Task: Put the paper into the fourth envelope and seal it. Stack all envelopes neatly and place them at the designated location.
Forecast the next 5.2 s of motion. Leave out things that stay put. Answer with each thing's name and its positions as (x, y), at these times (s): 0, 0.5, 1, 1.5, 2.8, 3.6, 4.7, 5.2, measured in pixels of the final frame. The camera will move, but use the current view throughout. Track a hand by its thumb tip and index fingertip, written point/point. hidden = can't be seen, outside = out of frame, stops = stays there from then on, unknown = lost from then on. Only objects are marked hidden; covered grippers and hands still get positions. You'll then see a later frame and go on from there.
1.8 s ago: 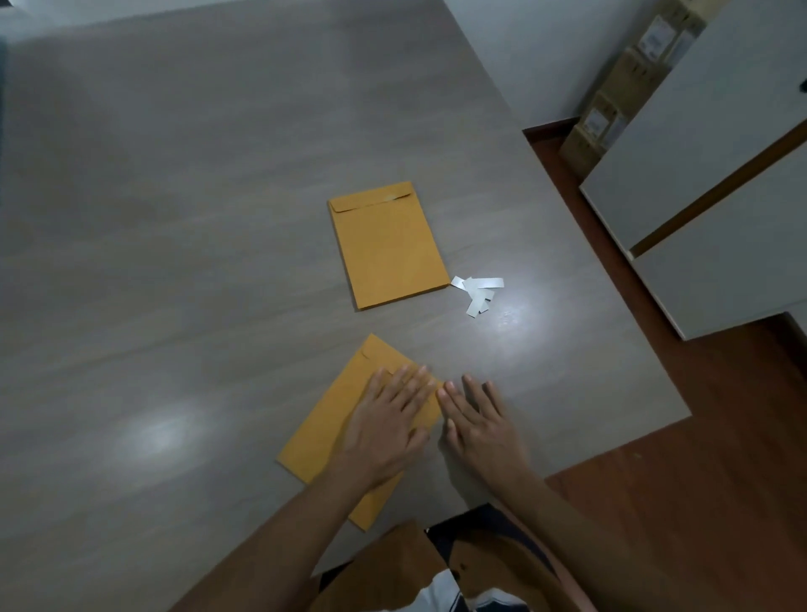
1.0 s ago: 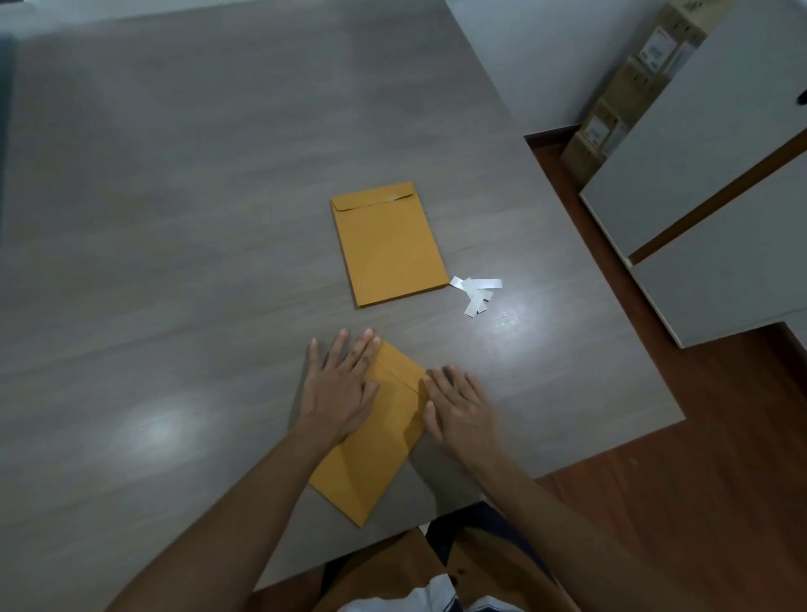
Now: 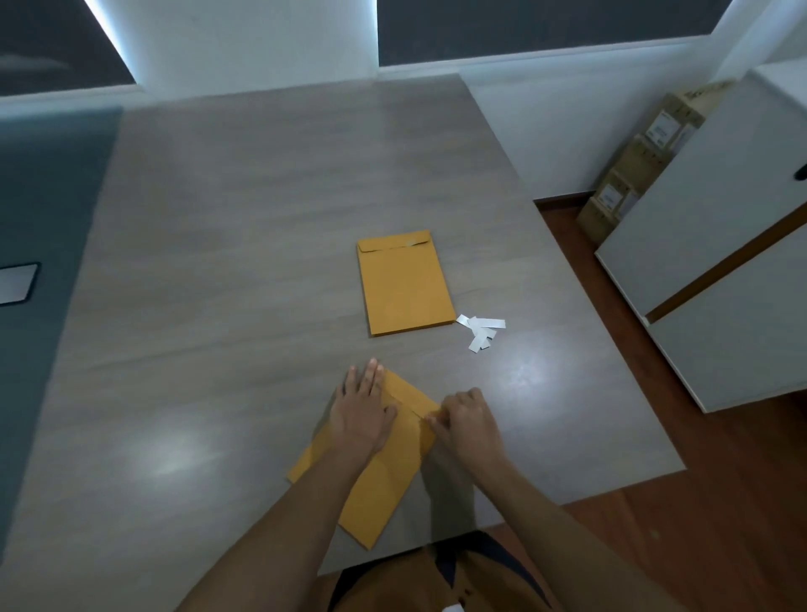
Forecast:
yellow envelope: (371, 457) (382, 468) (390, 391) (415, 335) (396, 290) (347, 309) (354, 362) (357, 360)
stack of yellow envelopes: (406, 283) (406, 283) (406, 283) (406, 283) (397, 299) (351, 312) (359, 361) (361, 359)
left hand: (396, 399)/(376, 364) (384, 395)/(360, 363) (365, 335)/(360, 332) (375, 282)/(366, 280) (367, 244)/(362, 259) (313, 280)/(307, 275) (326, 351)/(324, 340) (333, 328)/(331, 324)
right hand: (429, 421)/(445, 422) (418, 405)/(428, 395) (422, 319)/(434, 326) (441, 264)/(444, 265) (408, 233)/(416, 252) (375, 264)/(378, 265) (382, 338)/(381, 328) (383, 323)/(383, 317)

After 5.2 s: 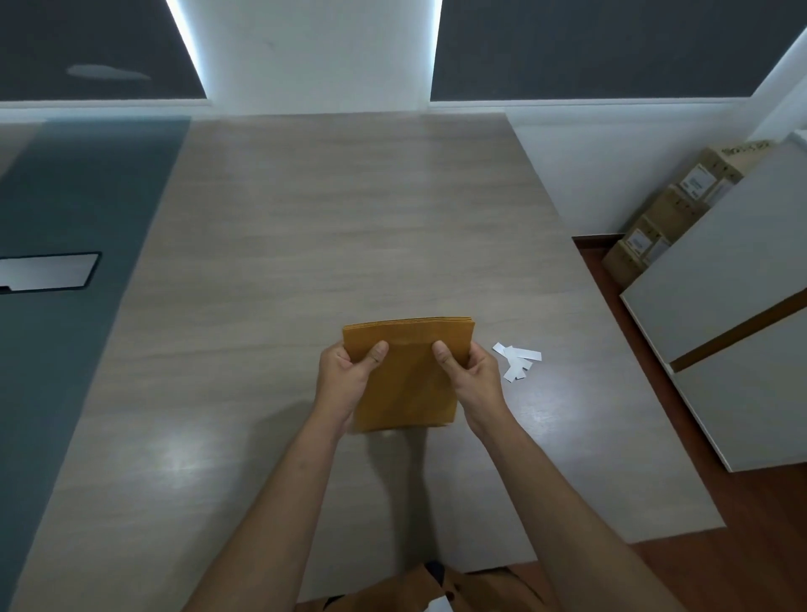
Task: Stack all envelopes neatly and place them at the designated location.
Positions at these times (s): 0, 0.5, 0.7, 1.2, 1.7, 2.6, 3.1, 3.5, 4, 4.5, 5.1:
yellow envelope: (406, 376) (523, 383) (611, 422) outside outside outside outside outside outside outside outside
stack of yellow envelopes: (406, 376) (526, 383) (619, 424) outside outside outside outside outside outside outside outside
left hand: (386, 342)/(383, 338) (519, 326)/(511, 323) (619, 353)/(599, 349) outside outside outside outside outside outside outside outside
right hand: (436, 343)/(435, 337) (573, 341)/(576, 340) (676, 384)/(677, 381) outside outside outside outside outside outside outside outside

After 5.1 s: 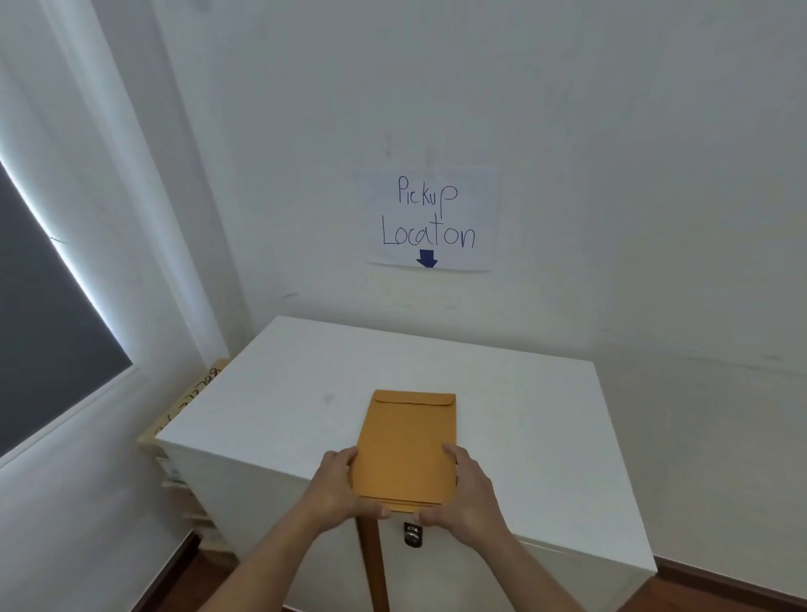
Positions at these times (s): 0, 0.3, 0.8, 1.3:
yellow envelope: (409, 447) (407, 438) (407, 427) (408, 425)
stack of yellow envelopes: (409, 447) (407, 438) (407, 427) (408, 425)
left hand: (393, 511)/(356, 446) (389, 497)/(356, 435) (383, 480)/(362, 433) (393, 455)/(376, 422)
right hand: (408, 518)/(444, 442) (411, 500)/(449, 440) (407, 489)/(435, 442) (407, 486)/(435, 441)

